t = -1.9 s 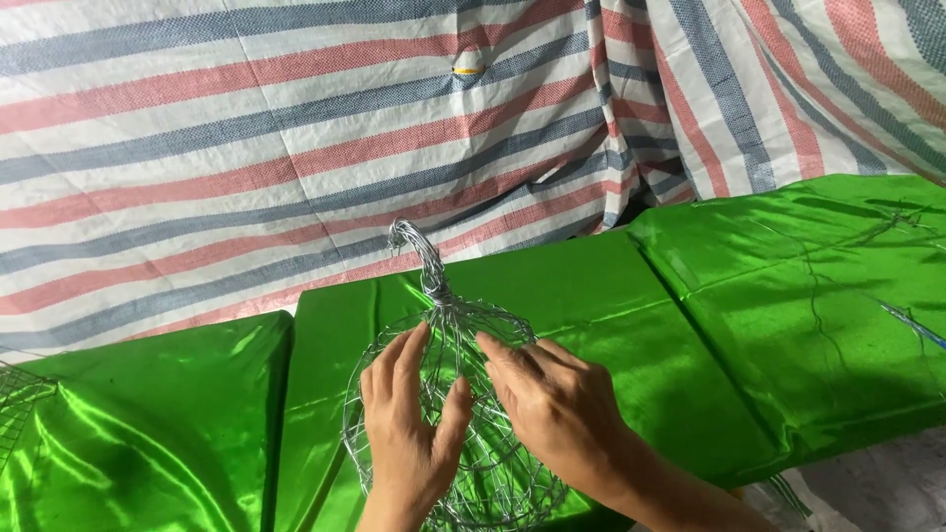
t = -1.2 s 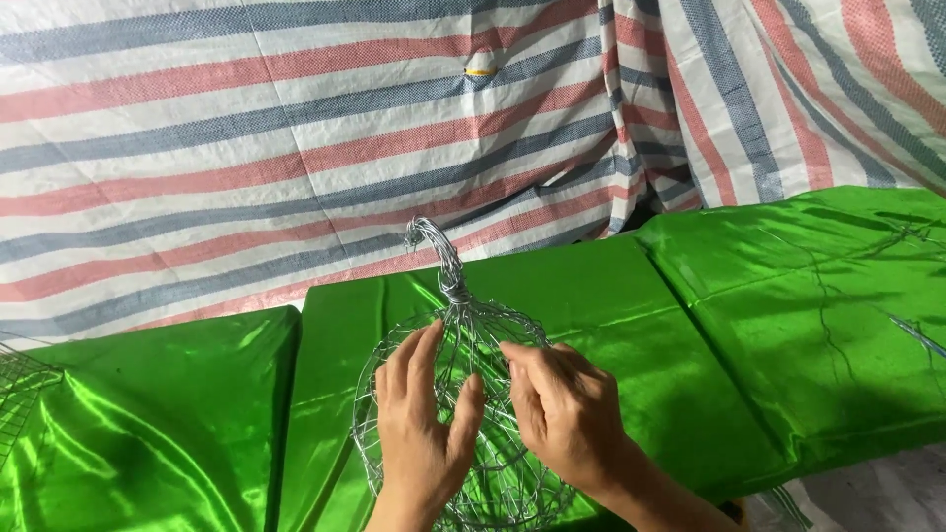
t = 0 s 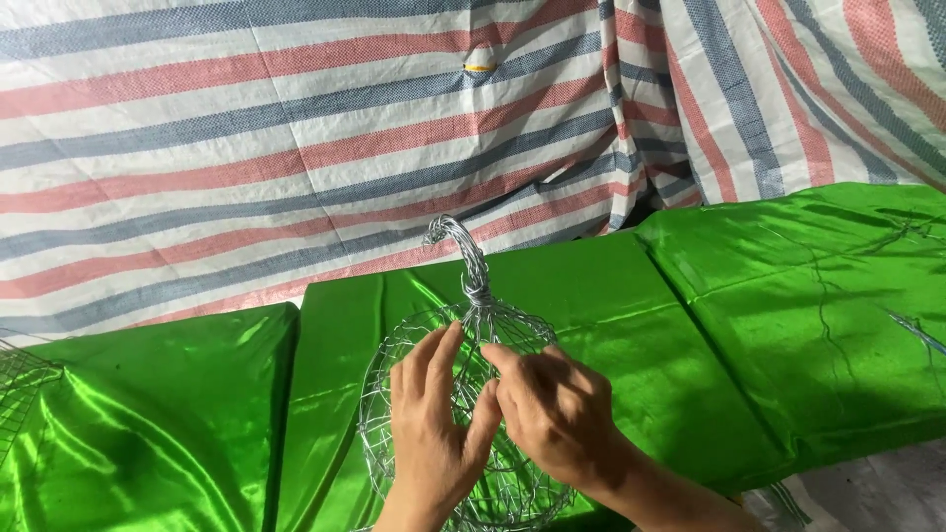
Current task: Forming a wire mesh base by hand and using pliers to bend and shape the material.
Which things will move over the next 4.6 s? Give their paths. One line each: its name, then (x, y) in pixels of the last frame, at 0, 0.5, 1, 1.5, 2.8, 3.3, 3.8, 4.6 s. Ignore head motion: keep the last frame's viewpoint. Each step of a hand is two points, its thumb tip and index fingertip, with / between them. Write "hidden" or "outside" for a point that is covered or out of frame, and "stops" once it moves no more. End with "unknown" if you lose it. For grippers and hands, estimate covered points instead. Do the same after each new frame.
left hand: (492, 384)/(456, 328) (484, 387)/(447, 347) (487, 384)/(462, 367) (507, 394)/(488, 355) (443, 374)/(442, 373) (438, 373)/(445, 365) (436, 372)/(435, 375) (434, 378)/(444, 371)
right hand: (499, 361)/(488, 343) (530, 388)/(510, 369) (522, 377)/(506, 334) (511, 365)/(495, 354) (484, 355)/(465, 324) (481, 363)/(470, 319) (475, 364)/(470, 315) (490, 368)/(490, 313)

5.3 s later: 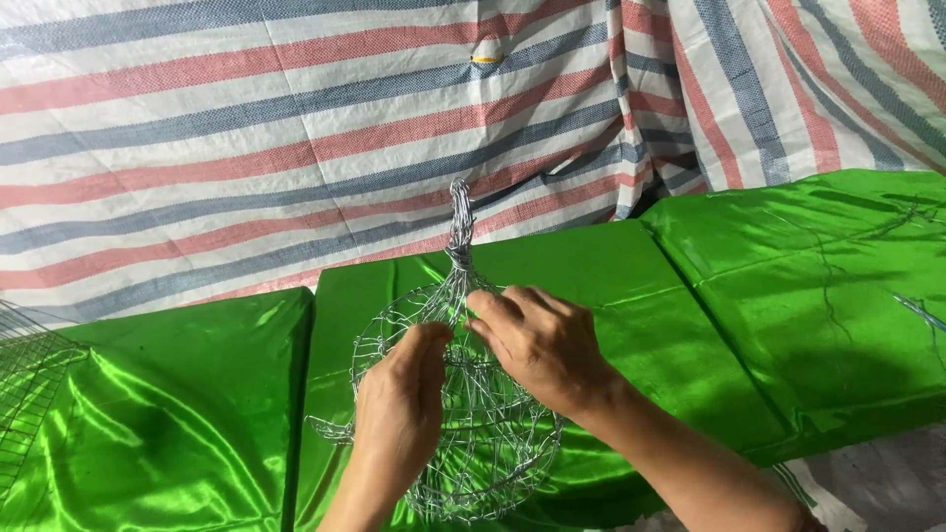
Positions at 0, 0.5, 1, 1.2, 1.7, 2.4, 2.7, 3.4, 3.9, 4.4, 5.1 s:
silver wire mesh frame with twisted stem: (458, 378) (461, 377) (461, 379) (463, 379) (462, 370) (463, 360) (462, 361) (459, 357) stops
left hand: (438, 345)/(448, 336) (453, 350)/(458, 339) (463, 365)/(467, 351) (476, 368)/(474, 347) (442, 355)/(462, 355) (429, 347)/(439, 333) (446, 348)/(452, 330) (440, 349)/(465, 333) (439, 331)/(460, 328) (453, 347)/(443, 321) (466, 357)/(461, 334)
right hand: (480, 311)/(477, 297) (493, 291)/(493, 302) (498, 300)/(514, 321) (496, 300)/(513, 320) (502, 343)/(486, 325) (500, 331)/(501, 303) (505, 324)/(493, 305) (500, 314)/(491, 308) (490, 309)/(481, 309) (498, 313)/(496, 285) (497, 320)/(497, 306)

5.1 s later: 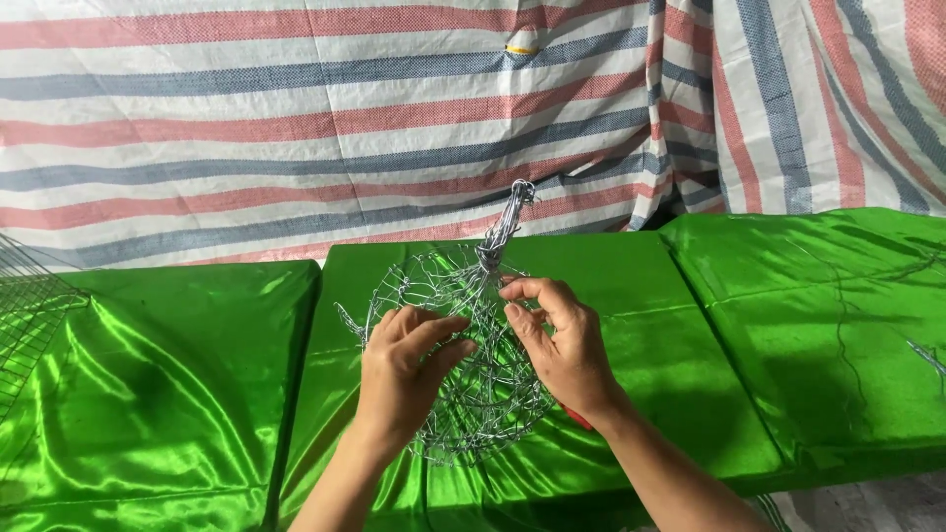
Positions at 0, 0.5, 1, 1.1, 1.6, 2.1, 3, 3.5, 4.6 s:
left hand: (470, 344)/(467, 320) (462, 327)/(452, 328) (459, 361)/(440, 336) (451, 358)/(441, 332) (476, 342)/(448, 325) (494, 305)/(493, 277) (475, 296)/(483, 285) (485, 309)/(486, 293) (475, 345)/(468, 352)
right hand: (506, 311)/(507, 296) (493, 319)/(496, 292) (514, 287)/(510, 278) (522, 286)/(510, 278) (522, 292)/(511, 279) (523, 312)/(507, 278) (522, 299)/(497, 283) (496, 304)/(495, 301) (503, 295)/(512, 295)

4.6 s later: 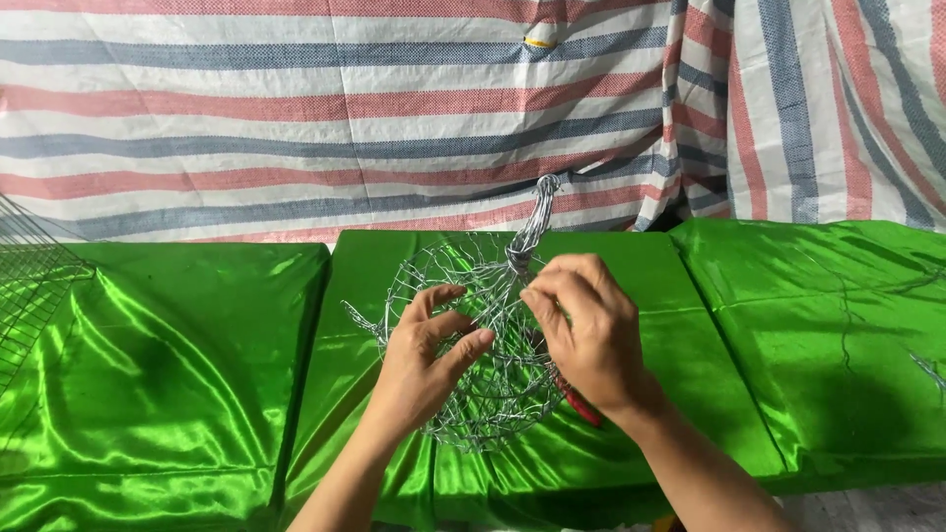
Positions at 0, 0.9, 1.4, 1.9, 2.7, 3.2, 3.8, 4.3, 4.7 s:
silver wire mesh frame with twisted stem: (483, 328) (487, 331) (480, 316) (480, 318) (482, 313) (491, 329) (485, 339) (472, 370) (456, 373)
left hand: (494, 336)/(484, 344) (493, 341)/(478, 324) (428, 361)/(396, 315) (430, 396)/(380, 348) (466, 447)/(371, 352) (391, 397)/(379, 349) (384, 381)/(345, 348) (459, 455)/(449, 423) (457, 444)/(435, 400)
right hand: (527, 289)/(536, 289) (547, 305)/(547, 250) (551, 335)/(558, 305) (529, 363)/(576, 320) (505, 382)/(555, 308) (526, 393)/(541, 345) (526, 382)/(526, 342) (512, 383)/(484, 367) (479, 375)/(469, 363)

